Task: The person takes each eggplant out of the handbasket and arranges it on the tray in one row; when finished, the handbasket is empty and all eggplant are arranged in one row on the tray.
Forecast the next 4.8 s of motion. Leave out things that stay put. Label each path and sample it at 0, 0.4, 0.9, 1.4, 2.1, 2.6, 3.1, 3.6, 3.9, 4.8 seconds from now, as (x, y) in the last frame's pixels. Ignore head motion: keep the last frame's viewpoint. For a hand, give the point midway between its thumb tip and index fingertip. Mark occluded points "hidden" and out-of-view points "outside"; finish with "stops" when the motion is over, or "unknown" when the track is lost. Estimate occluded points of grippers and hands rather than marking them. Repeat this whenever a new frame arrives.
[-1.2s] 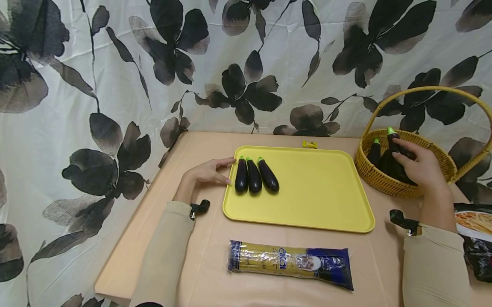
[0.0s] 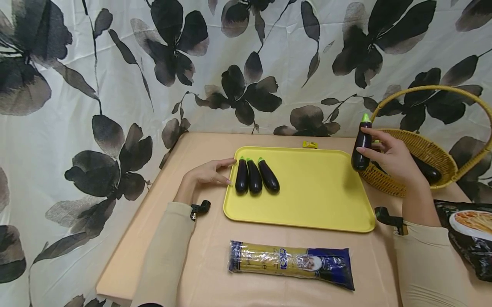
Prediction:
dark eggplant with green stem: (362, 145) (344, 149) (328, 157) (314, 166) (300, 170) (292, 173) (291, 174) (287, 175) (285, 176) (282, 178)
right hand: (362, 137) (342, 143) (323, 154) (308, 165) (294, 170) (287, 173) (284, 173) (279, 175) (274, 177) (275, 176)

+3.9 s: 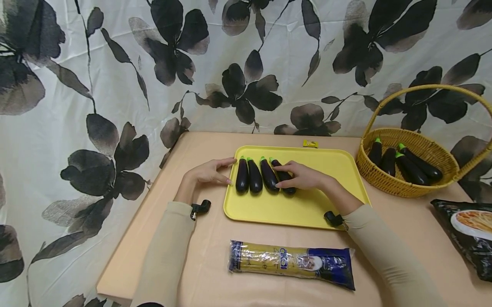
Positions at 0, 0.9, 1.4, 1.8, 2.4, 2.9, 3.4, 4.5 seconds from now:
right hand: (274, 177) (274, 176) (286, 166) (318, 144) (364, 132) (375, 132) (382, 139) (390, 154)

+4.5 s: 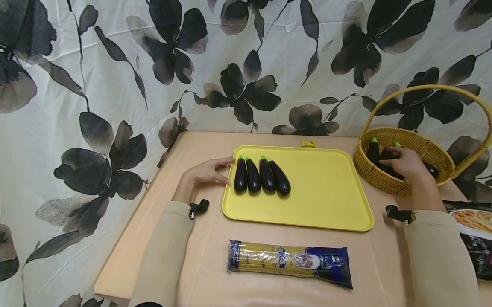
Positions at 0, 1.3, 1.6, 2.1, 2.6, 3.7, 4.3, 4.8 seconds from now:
long eggplant with grayish purple stem: (387, 159) (385, 155) (399, 145) (392, 139) (387, 140) (349, 143) (330, 148) (313, 163)
right hand: (387, 154) (387, 146) (396, 136) (392, 133) (388, 132) (347, 138) (326, 148) (308, 162)

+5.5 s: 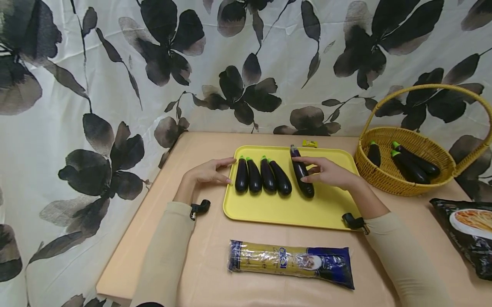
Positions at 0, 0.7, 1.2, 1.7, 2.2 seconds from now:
long eggplant with grayish purple stem: (302, 173) (297, 178) (296, 181) (298, 185) (298, 185)
right hand: (296, 169) (290, 172) (289, 176) (292, 179) unknown

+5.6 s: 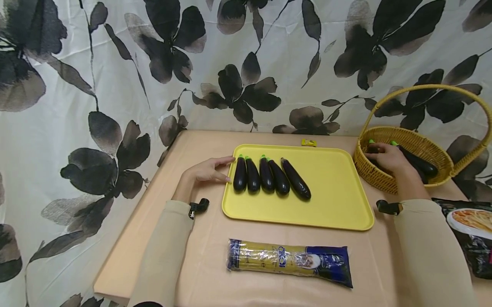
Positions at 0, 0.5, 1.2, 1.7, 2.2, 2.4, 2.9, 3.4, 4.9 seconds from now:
dark eggplant with green stem: (372, 153) (375, 152) (378, 150) (378, 147) (389, 133) (385, 137) (365, 138) (340, 149) (316, 180)
right hand: (370, 148) (371, 148) (375, 143) (377, 138) (391, 127) (387, 130) (365, 132) (337, 142) (310, 177)

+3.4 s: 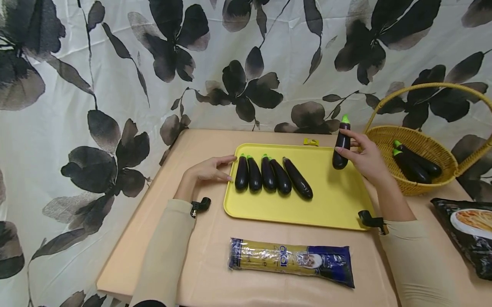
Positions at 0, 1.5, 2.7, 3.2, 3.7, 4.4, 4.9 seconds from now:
dark eggplant with green stem: (342, 145) (319, 177) (311, 182) stops
right hand: (339, 138) (312, 175) (308, 180) (313, 172) (339, 145) (381, 137) (401, 147)

